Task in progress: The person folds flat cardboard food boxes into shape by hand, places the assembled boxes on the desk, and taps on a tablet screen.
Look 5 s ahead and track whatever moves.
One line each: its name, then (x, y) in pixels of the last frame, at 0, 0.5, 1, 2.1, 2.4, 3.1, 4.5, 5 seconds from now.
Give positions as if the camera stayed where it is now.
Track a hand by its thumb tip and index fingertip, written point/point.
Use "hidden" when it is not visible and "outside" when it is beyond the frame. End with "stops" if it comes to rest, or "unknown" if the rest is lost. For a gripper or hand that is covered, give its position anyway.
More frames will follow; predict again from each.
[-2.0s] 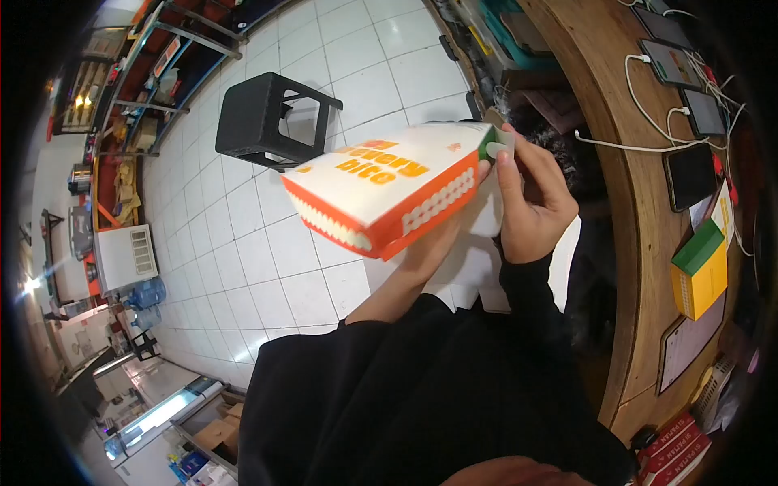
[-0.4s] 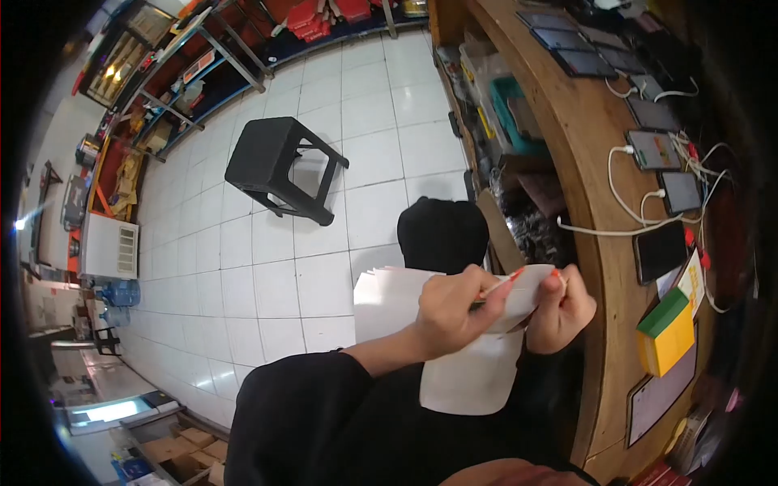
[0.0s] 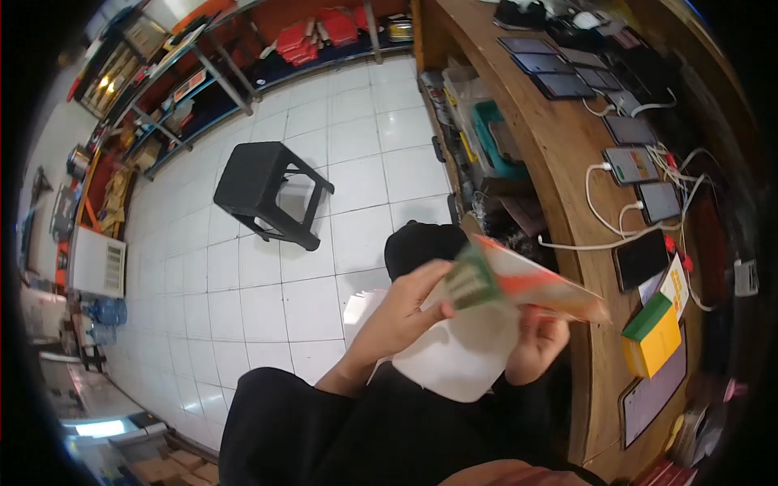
printed cardboard food box: (492, 316) (514, 324) (712, 377) (665, 320) stops
printed cardboard food box: hidden hidden hidden (442, 338) (441, 343) (452, 258) (421, 364) (418, 365)
stack of flat white box blanks: (371, 318) (371, 318) (371, 318) (443, 340) (441, 345) (421, 331) stops
left hand: (459, 301)/(449, 265) (482, 321)/(477, 306) (510, 301)/(512, 250) (349, 323)/(344, 312) (367, 339)/(352, 319) (362, 293)/(366, 276) (354, 344)/(334, 321) (360, 343)/(332, 318)
right hand: (535, 304)/(522, 304) (548, 409)/(517, 341) (666, 369)/(709, 367) (490, 361)/(531, 336) (492, 372)/(528, 345) (478, 341)/(494, 305) (511, 386)/(517, 386) (494, 400)/(501, 403)

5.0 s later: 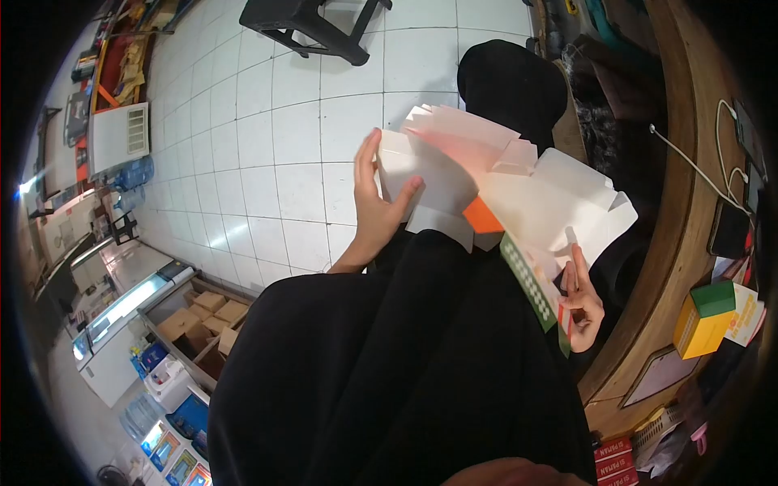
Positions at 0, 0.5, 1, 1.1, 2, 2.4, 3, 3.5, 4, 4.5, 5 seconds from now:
printed cardboard food box: (486, 221) (485, 238) (557, 230) (585, 210) (518, 299) (634, 140) (644, 91) (666, 93) (570, 42) (597, 51) (595, 36)
stack of flat white box blanks: (517, 176) (517, 176) (562, 166) (573, 142) (512, 196) (489, 196) (503, 194) stops
left hand: (415, 174)/(380, 134) (430, 223)/(432, 172) (445, 151)/(446, 144) (457, 132)/(458, 127) (397, 96)/(406, 88) (435, 183)/(415, 130) (541, 127)/(548, 99) (553, 142)/(563, 123) (587, 118)/(581, 108) (586, 115)/(581, 103) (598, 104)/(598, 90)
right hand: (559, 300)/(564, 307) (547, 323)/(556, 324) (649, 332)/(658, 282) (677, 347)/(680, 272) (578, 317)/(583, 297) (662, 251)/(660, 220) (712, 179)/(699, 149) (615, 154)/(621, 149) (611, 144)/(618, 139) (608, 133)/(616, 133) (588, 126)/(607, 103)

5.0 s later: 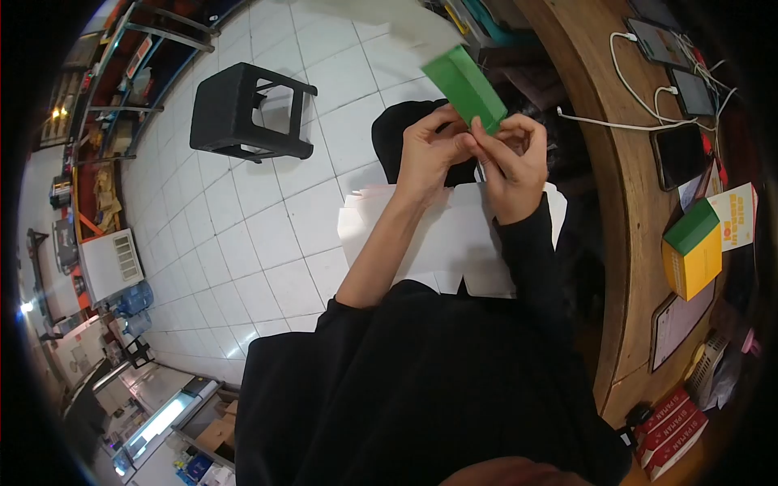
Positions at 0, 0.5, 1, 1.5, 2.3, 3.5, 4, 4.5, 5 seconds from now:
printed cardboard food box: (450, 67) (397, 84) (253, 145) (322, 111) (332, 112) (318, 177) (301, 175) (288, 199) (311, 193)
left hand: (473, 131)/(471, 117) (414, 189)/(424, 87) (260, 197)/(285, 126) (381, 160)/(369, 147) (367, 164)/(350, 136) (376, 196)/(340, 160) (355, 220)/(342, 213) (365, 242)/(347, 215) (382, 239)/(370, 217)
right hand: (475, 155)/(478, 127) (486, 137)/(506, 89) (383, 187)/(343, 161) (413, 150)/(409, 122) (392, 171)/(369, 158) (456, 186)/(429, 173) (425, 190)/(424, 176) (422, 204)/(403, 197) (429, 215)/(423, 210)

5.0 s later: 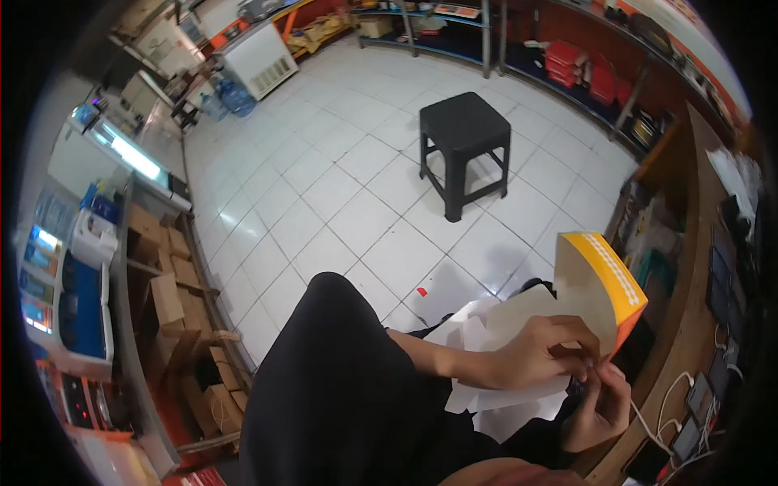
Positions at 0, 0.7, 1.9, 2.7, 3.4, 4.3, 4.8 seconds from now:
printed cardboard food box: (571, 310) (553, 338) (546, 341) (565, 326) (590, 327) (575, 298) (582, 290)
left hand: (581, 364)/(593, 354) (565, 372)/(570, 365) (553, 371)/(560, 369) (566, 358)/(578, 349) (551, 375)/(562, 370) (560, 349)/(559, 340) (567, 350)/(572, 342)
right hand: (589, 373)/(600, 371) (568, 378)/(576, 375) (561, 378)/(566, 381) (560, 362)/(585, 358) (585, 367)/(590, 360) (571, 362)/(576, 361) (568, 354)/(579, 347)

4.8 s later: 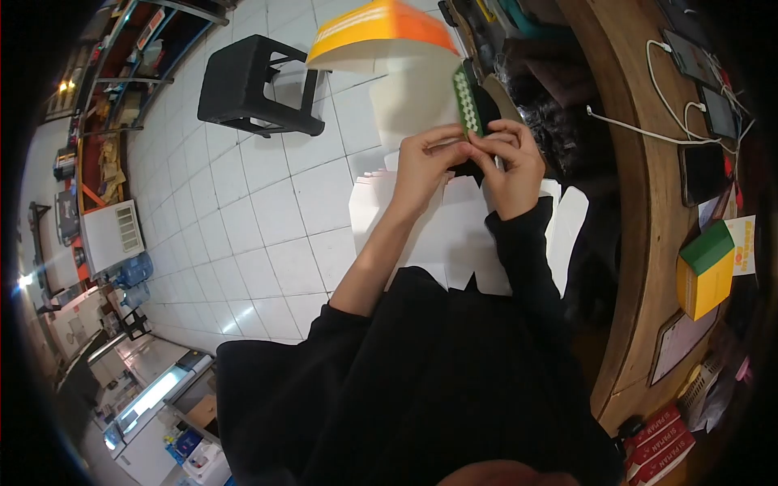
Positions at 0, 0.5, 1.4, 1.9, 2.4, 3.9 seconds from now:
printed cardboard food box: (407, 79) (458, 47) (477, 118) (467, 104) (478, 62) (398, 121)
left hand: (471, 147)/(470, 131) (435, 118)/(442, 95) (514, 137)/(494, 141) (517, 158)/(499, 141) (504, 167)/(487, 117) (460, 124)/(435, 84)
right hand: (479, 149)/(480, 129) (494, 133)/(534, 78) (561, 172)/(578, 147) (543, 165)/(556, 151) (499, 149)/(514, 128) (485, 175)/(496, 127)

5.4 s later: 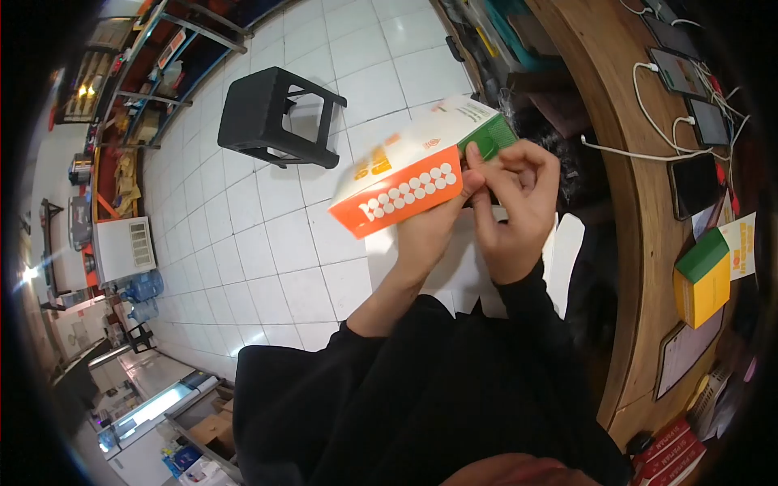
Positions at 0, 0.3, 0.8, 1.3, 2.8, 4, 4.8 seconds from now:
printed cardboard food box: (419, 164) (408, 123) (437, 303) (475, 256) (735, 280) (729, 245) (730, 238)
left hand: (473, 176)/(461, 156) (472, 193)/(467, 168) (374, 260)/(400, 163) (404, 224)/(402, 171) (493, 172)/(490, 129) (696, 271)/(707, 250) (688, 215)/(700, 162)
right hand: (482, 182)/(473, 155) (466, 213)/(530, 123) (529, 237)/(521, 187) (516, 242)/(510, 229) (722, 293)/(750, 299) (709, 231)/(719, 234) (716, 241)/(737, 225)

